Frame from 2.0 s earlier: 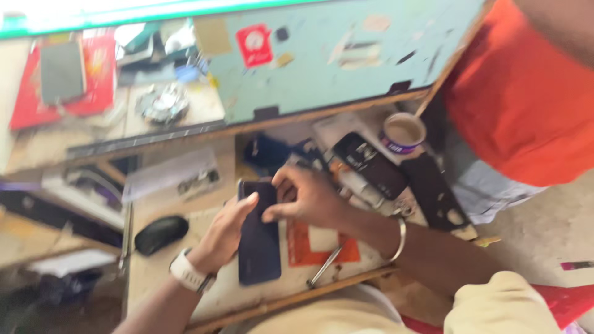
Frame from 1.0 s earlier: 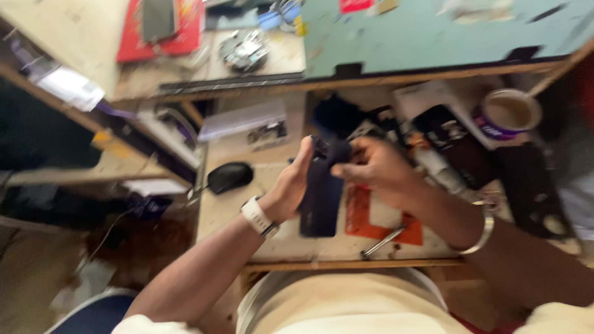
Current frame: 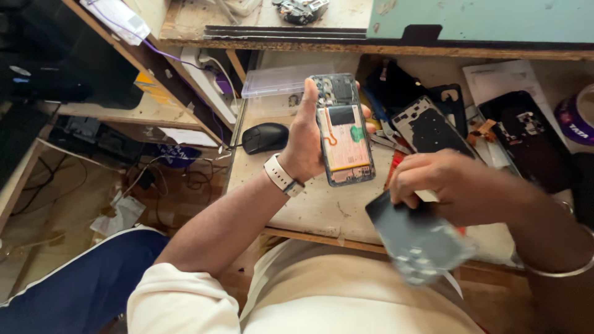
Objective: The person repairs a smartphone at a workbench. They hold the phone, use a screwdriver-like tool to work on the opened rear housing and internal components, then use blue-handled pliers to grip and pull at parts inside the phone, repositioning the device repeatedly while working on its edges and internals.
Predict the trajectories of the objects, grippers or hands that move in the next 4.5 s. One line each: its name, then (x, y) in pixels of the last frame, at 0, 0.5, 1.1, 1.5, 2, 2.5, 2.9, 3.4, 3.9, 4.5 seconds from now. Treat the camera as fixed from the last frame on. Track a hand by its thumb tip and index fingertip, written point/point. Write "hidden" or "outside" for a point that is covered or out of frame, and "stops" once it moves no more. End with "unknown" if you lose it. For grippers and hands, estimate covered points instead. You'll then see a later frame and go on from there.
opened smartphone body: (343, 130) (336, 124) (335, 133) (334, 127) (330, 118) (324, 115) (324, 118) (318, 115) (320, 117) (325, 119)
dark blue phone back cover: (418, 237) (355, 176) stops
silver precision screwdriver: (416, 231) (416, 231) (402, 238) (421, 161) (412, 148) (398, 154) (390, 158) (385, 156) (384, 157) (396, 151)
left hand: (305, 81)/(356, 88) (296, 77)/(349, 80) (312, 86)/(351, 94) (306, 83)/(349, 89) (299, 73)/(344, 79) (294, 74)/(338, 76) (297, 80)/(335, 78) (289, 79)/(328, 76) (294, 78)/(332, 76) (299, 73)/(338, 82)
right hand: (420, 218)/(418, 202) (372, 197)/(379, 160) (411, 246)/(401, 236) (420, 166)/(420, 151) (413, 151)/(423, 145) (391, 157)/(398, 143) (385, 160)/(385, 154) (384, 162)/(379, 142) (382, 163)/(385, 147) (392, 158)/(395, 148)

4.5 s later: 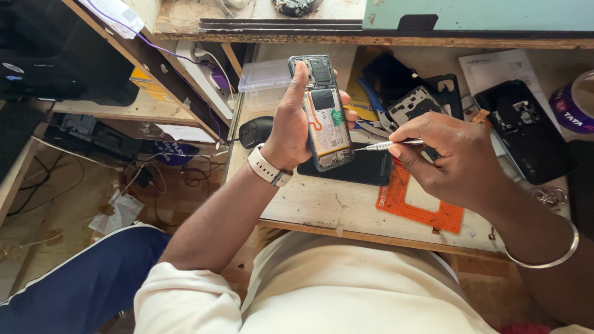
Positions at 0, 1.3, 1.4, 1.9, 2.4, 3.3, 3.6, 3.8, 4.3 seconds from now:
silver precision screwdriver: (394, 144) (382, 147) (391, 145) (388, 143) (397, 141) (389, 158) (389, 157) (385, 157) (382, 155)
left hand: (295, 67)/(334, 75) (302, 71)/(333, 80) (300, 71)/(334, 78) (290, 70)/(328, 67) (294, 67)/(333, 71) (305, 68)/(340, 88) (300, 66)/(335, 86) (300, 67)/(334, 86) (291, 67)/(330, 78)
right hand: (391, 151)/(394, 141) (382, 152)/(381, 128) (387, 149)/(382, 132) (390, 147)/(385, 138) (396, 144)/(394, 139) (389, 162)/(391, 155) (392, 160)/(391, 155) (387, 164)/(385, 157) (379, 160)/(382, 155)

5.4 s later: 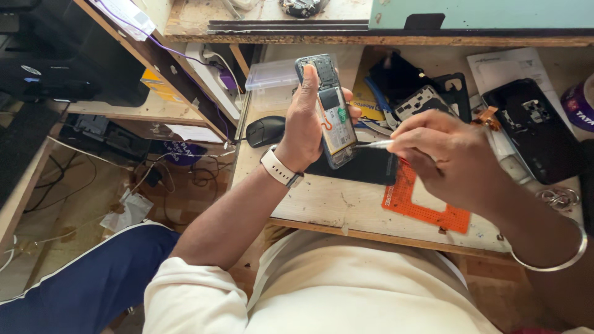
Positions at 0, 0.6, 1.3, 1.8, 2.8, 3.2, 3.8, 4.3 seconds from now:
opened smartphone body: (328, 111) (344, 134) (336, 116) (335, 116) (328, 109) (328, 109) (326, 110) (329, 116)
silver precision screwdriver: (390, 144) (396, 148) (382, 162) (381, 163) (385, 156) (381, 158) (391, 154) (391, 164)
left hand: (304, 69)/(337, 82) (336, 81)/(357, 114) (312, 69)/(349, 84) (311, 70)/(347, 83) (302, 74)/(336, 69) (301, 75)/(335, 67) (295, 76)/(333, 68) (299, 81)/(334, 72)
right hand: (397, 152)/(390, 145) (397, 153)/(396, 146) (385, 167)/(389, 156) (381, 166)/(386, 155) (385, 164)/(378, 147) (382, 170)/(383, 149) (399, 162)/(395, 154) (388, 170)/(387, 147)

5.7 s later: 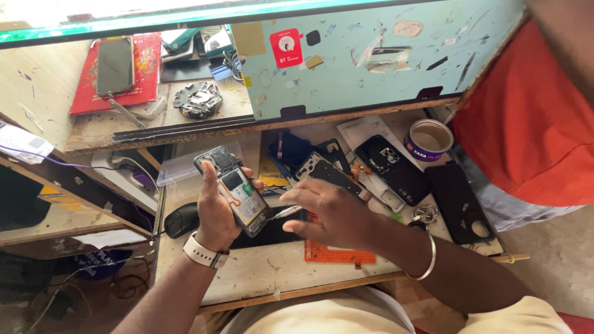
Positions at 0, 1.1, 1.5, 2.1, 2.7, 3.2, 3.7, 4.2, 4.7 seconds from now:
opened smartphone body: (235, 190) (243, 195) (259, 209) (249, 196) (248, 196) (248, 192) (243, 190) (241, 189) (257, 202)
silver precision screwdriver: (289, 212) (298, 202) (296, 206) (283, 226) (280, 228) (287, 227) (286, 220) (291, 212) (297, 208)
left hand: (201, 167)/(235, 166) (217, 160)/(252, 179) (244, 167)/(271, 189) (217, 163)/(252, 167) (215, 166)/(249, 166) (217, 171)/(249, 171) (210, 170)/(240, 159) (208, 167)/(243, 157) (232, 165)/(262, 179)
right hand: (289, 222)/(286, 206) (300, 203)/(300, 198) (297, 207)/(299, 202) (286, 228)/(287, 217) (289, 235)/(281, 232) (293, 229)/(288, 214) (286, 241)/(282, 205) (302, 216)/(300, 215) (302, 207)/(299, 207)

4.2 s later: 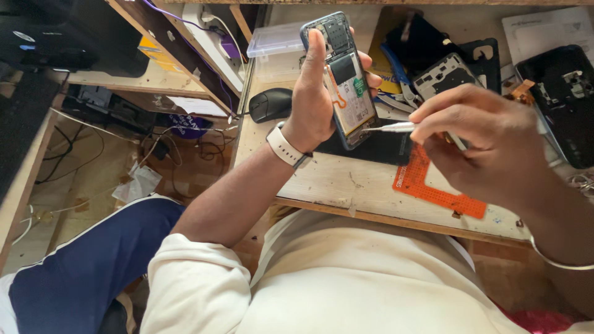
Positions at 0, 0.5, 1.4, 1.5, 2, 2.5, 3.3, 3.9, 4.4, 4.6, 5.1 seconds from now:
opened smartphone body: (342, 80) (356, 102) (357, 108) (357, 105) (349, 92) (347, 90) (344, 87) (337, 76) (336, 73) (337, 73) (333, 70)
silver precision screwdriver: (407, 127) (414, 123) (414, 127) (408, 138) (399, 145) (403, 139) (392, 141) (426, 111) (423, 120) (416, 123) (424, 118)
left hand: (310, 38)/(355, 34) (340, 43)/(371, 72) (350, 47)/(377, 86) (344, 44)/(373, 80) (321, 35)/(364, 62) (318, 32)/(358, 53) (314, 34)/(355, 50) (296, 23)/(350, 29) (294, 21)/(351, 22) (296, 24)/(351, 24) (290, 22)/(350, 18)
right hand: (418, 136)/(419, 134) (420, 124)/(419, 123) (424, 135)/(428, 131) (420, 143)/(420, 140) (410, 153)/(411, 149) (414, 146)/(415, 144) (398, 149)/(391, 137) (427, 116)/(431, 109) (427, 123)/(431, 114) (415, 126)/(421, 118) (433, 122)/(435, 117)

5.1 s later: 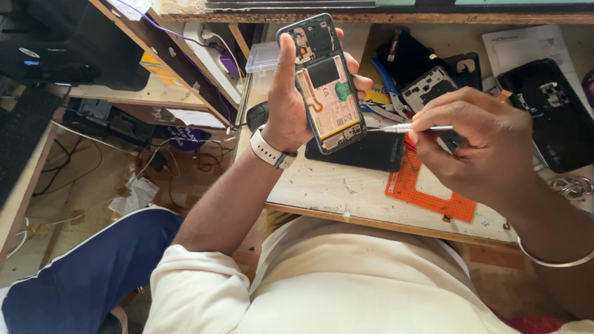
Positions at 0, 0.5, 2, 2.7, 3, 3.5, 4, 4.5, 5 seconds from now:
opened smartphone body: (323, 84) (325, 86) (319, 81) (343, 81) (348, 83) (349, 84) (352, 85) (355, 86) (345, 83)
silver precision screwdriver: (408, 128) (405, 127) (431, 94) hidden hidden hidden hidden hidden hidden
left hand: (281, 42)/(337, 37) (283, 44)/(342, 38) (276, 44)/(328, 35) (348, 78)/(356, 38) (356, 84)/(361, 44) (363, 92)/(365, 57) (380, 112)/(379, 91) (379, 112)/(381, 92) (356, 77)/(362, 60)
right hand: (418, 132)/(419, 127) (408, 129)/(411, 124) (435, 101)/(443, 96) (392, 127)/(399, 116) (387, 127)/(397, 116) (390, 128)/(404, 118) (403, 110)/(425, 105) (406, 108)/(427, 107) (379, 138)/(384, 110)

